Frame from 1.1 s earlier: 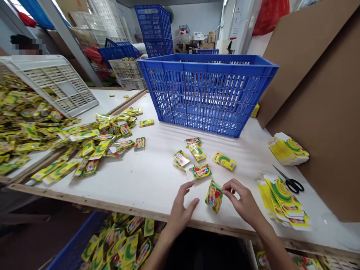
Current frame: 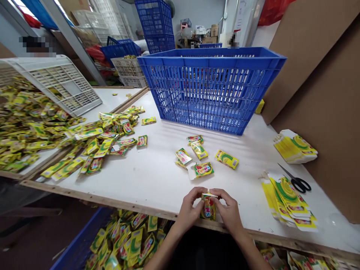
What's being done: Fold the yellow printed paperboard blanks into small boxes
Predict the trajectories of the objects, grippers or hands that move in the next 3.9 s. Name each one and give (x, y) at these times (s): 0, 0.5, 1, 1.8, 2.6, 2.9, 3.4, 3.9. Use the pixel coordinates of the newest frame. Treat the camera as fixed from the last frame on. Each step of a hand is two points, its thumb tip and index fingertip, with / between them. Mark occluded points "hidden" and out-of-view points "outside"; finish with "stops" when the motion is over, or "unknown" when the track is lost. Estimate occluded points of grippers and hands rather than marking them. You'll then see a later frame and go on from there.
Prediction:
small yellow printed box: (203, 170) (203, 170) (203, 170) (204, 193) (201, 203) stops
left hand: (207, 200)/(208, 192) (208, 193)/(209, 193) (197, 196)/(198, 190) (202, 194)/(195, 182) (201, 196)/(200, 192) (202, 197)/(201, 192) (201, 195)/(198, 184) (201, 190)/(201, 189)
right hand: (212, 197)/(210, 192) (212, 193)/(211, 194) (214, 189)/(211, 186) (204, 195)/(210, 186) (208, 198)/(207, 188) (209, 199)/(206, 188) (207, 194)/(205, 186) (204, 192)/(203, 192)

